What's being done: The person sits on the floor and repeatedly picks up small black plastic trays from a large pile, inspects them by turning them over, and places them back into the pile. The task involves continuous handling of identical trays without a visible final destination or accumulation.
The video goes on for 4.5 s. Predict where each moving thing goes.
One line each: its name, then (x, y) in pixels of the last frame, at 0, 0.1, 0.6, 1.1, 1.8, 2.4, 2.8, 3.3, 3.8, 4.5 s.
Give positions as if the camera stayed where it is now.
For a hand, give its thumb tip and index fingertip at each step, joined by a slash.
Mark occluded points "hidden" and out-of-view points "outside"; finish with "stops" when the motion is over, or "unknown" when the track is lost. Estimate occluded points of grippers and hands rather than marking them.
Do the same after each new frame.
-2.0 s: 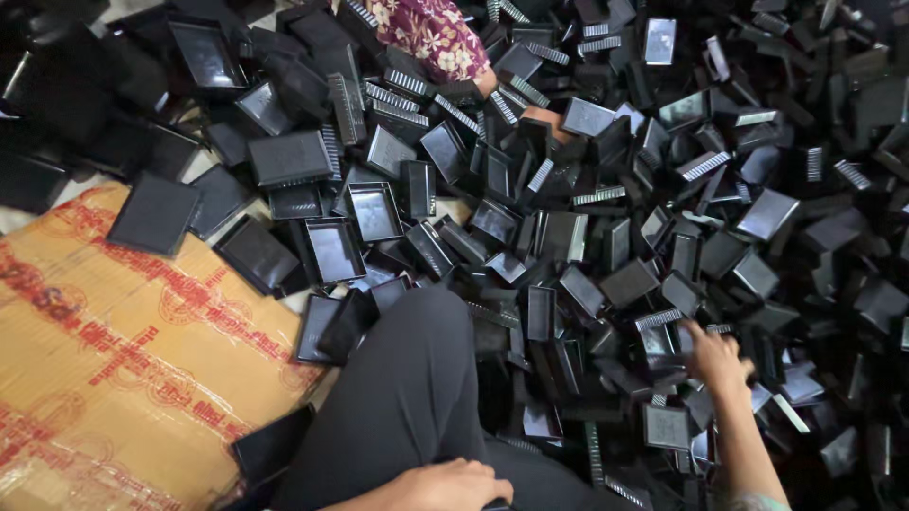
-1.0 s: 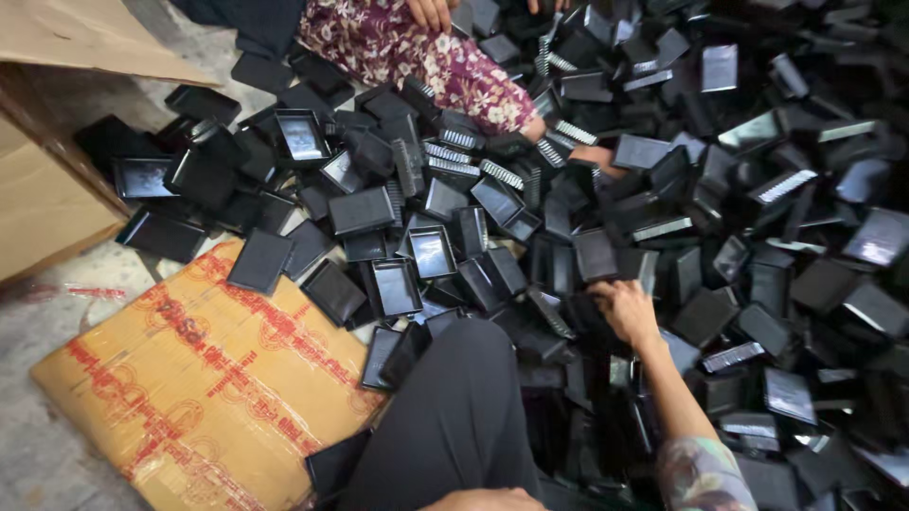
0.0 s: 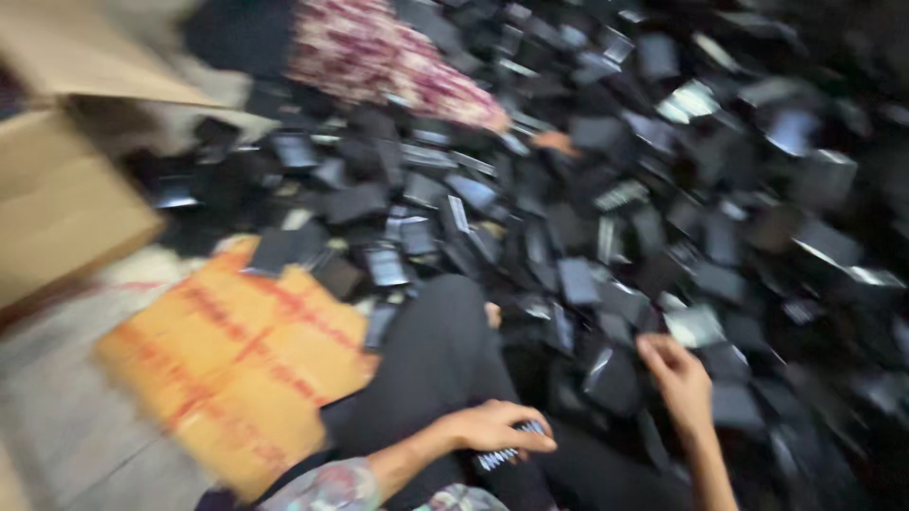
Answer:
black ribbed plastic tray: (508, 446) (514, 436) (529, 455) (558, 499) (548, 486) outside outside outside outside outside
left hand: (548, 447)/(545, 444) (550, 437)/(545, 437) (555, 458)/(558, 449) outside/(574, 501) outside/(562, 489) outside outside outside/(567, 506) outside outside
right hand: (644, 353)/(640, 349) (623, 364)/(620, 355) (561, 291)/(558, 272) (510, 237)/(517, 219) (655, 312)/(674, 294) (577, 253)/(583, 230) (525, 238)/(518, 227) (662, 273)/(652, 252) (683, 221)/(673, 206) (566, 257)/(564, 252)

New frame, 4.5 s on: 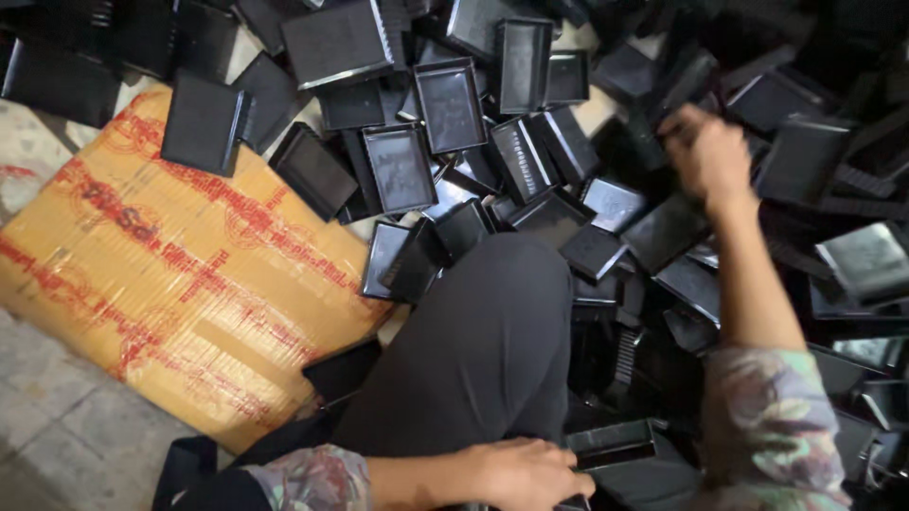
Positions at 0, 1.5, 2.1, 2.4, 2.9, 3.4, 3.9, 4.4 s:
black ribbed plastic tray: (571, 502) (567, 413) (551, 386) (556, 388) (559, 369) (587, 397) (582, 385) outside
black plastic tray: hidden (638, 405) (578, 391) (568, 393) (565, 372) (576, 410) (581, 394) outside
left hand: (565, 509)/(584, 497) (599, 366)/(615, 370) (573, 346)/(584, 346) (562, 338)/(576, 347) (559, 338)/(577, 338) (561, 358)/(569, 350) (584, 357)/(579, 336) (619, 325)/(607, 342)
right hand: (671, 140)/(670, 129) (684, 387)/(686, 332) (570, 405)/(602, 362) (560, 414)/(597, 371) (559, 396)/(587, 351) (589, 435)/(620, 407) (621, 406)/(628, 388) outside

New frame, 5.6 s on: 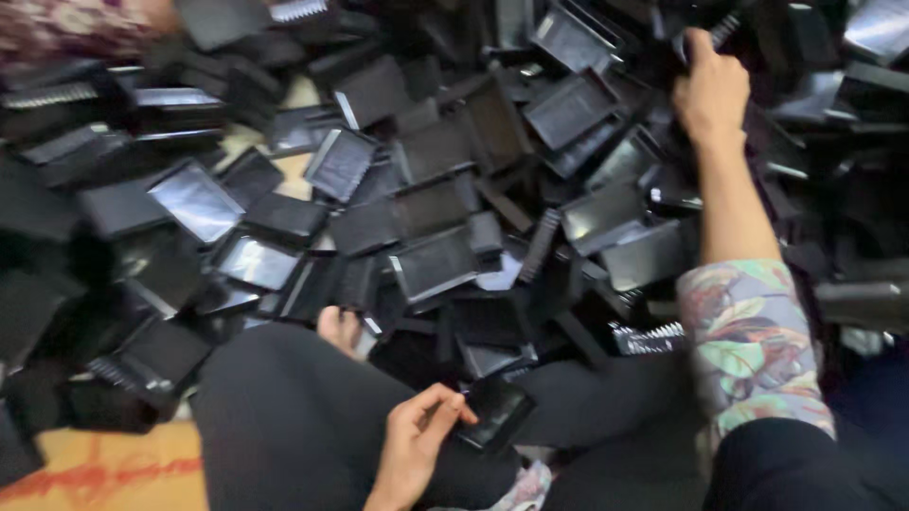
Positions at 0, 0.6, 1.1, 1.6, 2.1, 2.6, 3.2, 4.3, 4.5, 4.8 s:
glossy black plastic tray: (493, 413) (493, 413) (493, 413) (493, 413) (493, 413) (493, 413) (493, 413) (485, 403) (549, 352) (479, 370)
black plastic tray: (706, 38) (564, 351) (734, 307) (814, 296) (757, 324) (791, 325) (761, 330) (508, 509) outside outside
black ribbed plastic tray: hidden (584, 214) (584, 214) (584, 214) (628, 232) (619, 225) (653, 282) (507, 509) outside outside
left hand: (457, 402)/(463, 422) (508, 348)/(501, 318) (574, 280)/(559, 241) (608, 257)/(620, 178) (624, 271)/(634, 206) (622, 271)/(619, 208) (628, 299)/(628, 226) (475, 445)/(465, 419) (499, 428)/(487, 369) (470, 377)/(453, 295)
right hand: (680, 82)/(688, 31) (546, 364)/(540, 274) (645, 292)/(702, 232) (718, 256)/(753, 227) (722, 253)/(727, 222) (659, 272)/(669, 241) (633, 287)/(648, 242) (490, 373)/(485, 364) (556, 333)/(558, 322) (530, 339)/(537, 326)

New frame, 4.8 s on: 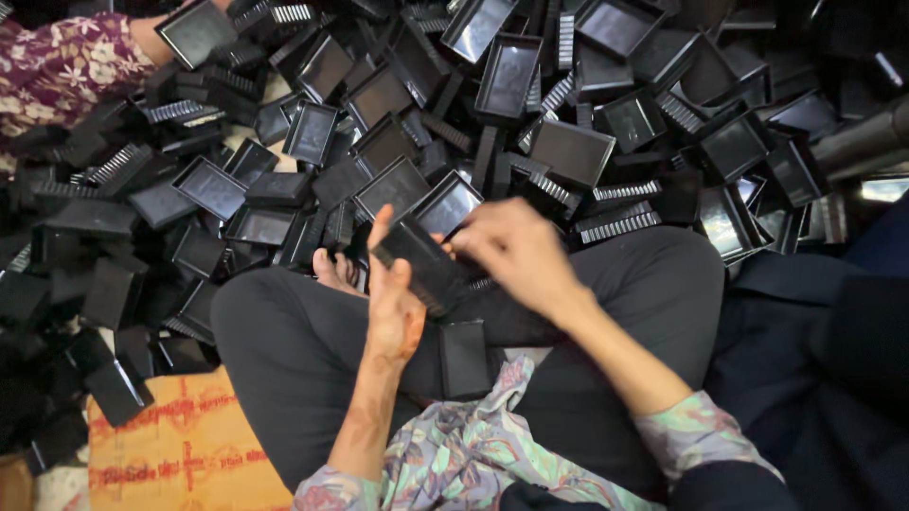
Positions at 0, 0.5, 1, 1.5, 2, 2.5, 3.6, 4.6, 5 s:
glossy black plastic tray: (419, 263) (418, 280) (436, 243) (457, 220) (474, 336) (493, 361) stops
black plastic tray: (571, 152) (563, 133) (443, 244) (456, 228) (473, 336) (494, 356) stops
black plastic tray: hidden hidden hidden hidden hidden (713, 79) (597, 143) (568, 166) (549, 152)
glossy black plastic tray: (507, 77) (507, 77) (507, 77) (507, 77) (507, 77) (507, 77) (516, 84) (546, 161) (534, 149)
left hand: (407, 266)/(400, 213) (369, 241)/(409, 232) (396, 225)/(431, 212) (403, 220)/(421, 199) (447, 302)/(440, 299) (461, 273)/(456, 247) (515, 64)/(497, 33) (513, 114)/(552, 109) (505, 129)/(534, 121)
right hand: (468, 235)/(474, 224) (537, 173)/(556, 124) (444, 269)/(447, 217) (488, 242)/(490, 205) (601, 163)/(597, 136) (687, 107)/(697, 106) (574, 143)/(603, 99) (553, 150)/(572, 108) (532, 168)/(547, 120)

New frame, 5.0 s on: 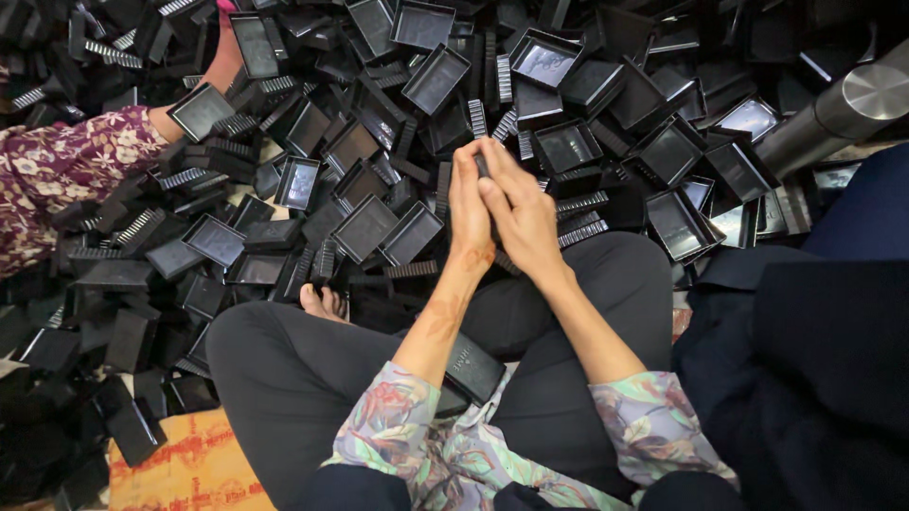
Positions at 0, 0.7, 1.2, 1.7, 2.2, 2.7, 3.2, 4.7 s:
glossy black plastic tray: (473, 369) (473, 369) (473, 369) (473, 369) (473, 369) (473, 369) hidden (449, 375)
black plastic tray: (449, 400) (449, 400) (449, 400) (449, 400) (449, 400) (449, 400) hidden (436, 385)
black plastic tray: (483, 170) (458, 208) (472, 363) (479, 359) (479, 359) (479, 359) (479, 359) (460, 366)
glossy black plastic tray: (477, 170) (458, 206) (473, 363) (479, 359) (479, 359) (479, 359) (479, 359) hidden
black plastic tray: hidden hidden (628, 188) (480, 249) (597, 184) (561, 185) (535, 181) (502, 373)
black ribbed plastic tray: hidden hidden hidden (532, 194) (540, 194) (531, 174) (502, 189) (499, 372)
left hand: (458, 158)/(487, 148) (433, 198)/(432, 197) (458, 339)/(459, 307) (461, 207)/(470, 191) (522, 183)/(510, 172) (532, 175)/(527, 159) (460, 141)/(507, 141) (441, 386)/(413, 360)
right hand: (482, 188)/(490, 145) (487, 213)/(486, 191) (644, 175)/(636, 154) (477, 286)/(471, 218) (565, 194)/(608, 141) (547, 204)/(567, 153) (526, 193)/(541, 151) (510, 352)/(510, 326)

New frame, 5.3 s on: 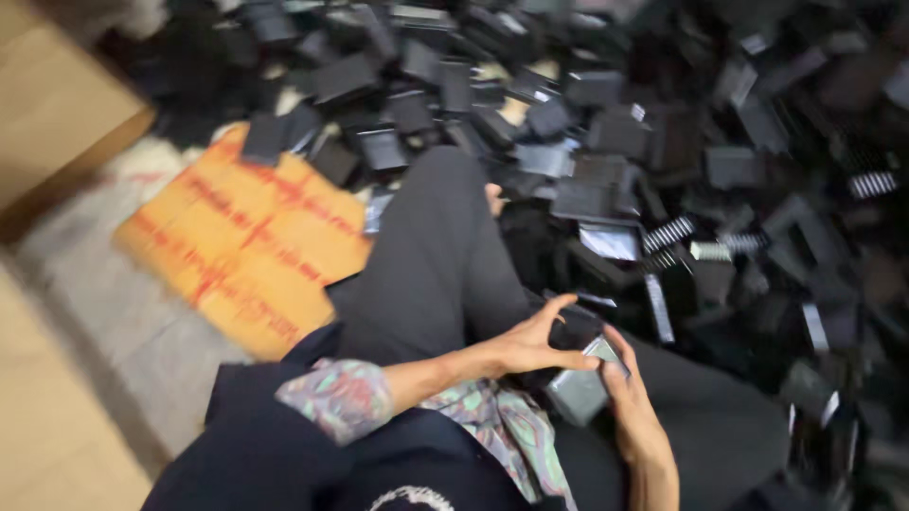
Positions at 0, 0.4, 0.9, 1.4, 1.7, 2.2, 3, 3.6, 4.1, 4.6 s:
glossy black plastic tray: (572, 348) (603, 372) (45, 363) hidden hidden hidden hidden hidden hidden hidden
black plastic tray: (568, 338) (599, 369) outside hidden hidden hidden hidden hidden hidden hidden
black plastic tray: (577, 362) (611, 369) outside hidden hidden hidden hidden hidden hidden hidden
black plastic tray: (587, 380) (621, 368) (222, 286) hidden hidden hidden hidden hidden hidden hidden
black ribbed plastic tray: (582, 375) (620, 368) (222, 282) hidden hidden hidden hidden hidden hidden hidden
black plastic tray: hidden hidden hidden hidden hidden (627, 293) (521, 298) hidden hidden (551, 237)
left hand: (586, 362)/(572, 299) (598, 317)/(587, 285) (359, 145)/(401, 138) (457, 205)/(475, 197) (533, 205)/(545, 211) (558, 232)/(588, 248) (526, 249)/(549, 277) unknown
right hand: (609, 366)/(605, 334) (654, 354)/(614, 335) (322, 322)/(200, 238) (444, 286)/(423, 260) (698, 278)/(696, 265) (633, 292)/(641, 281) (816, 311)/(834, 316) unknown

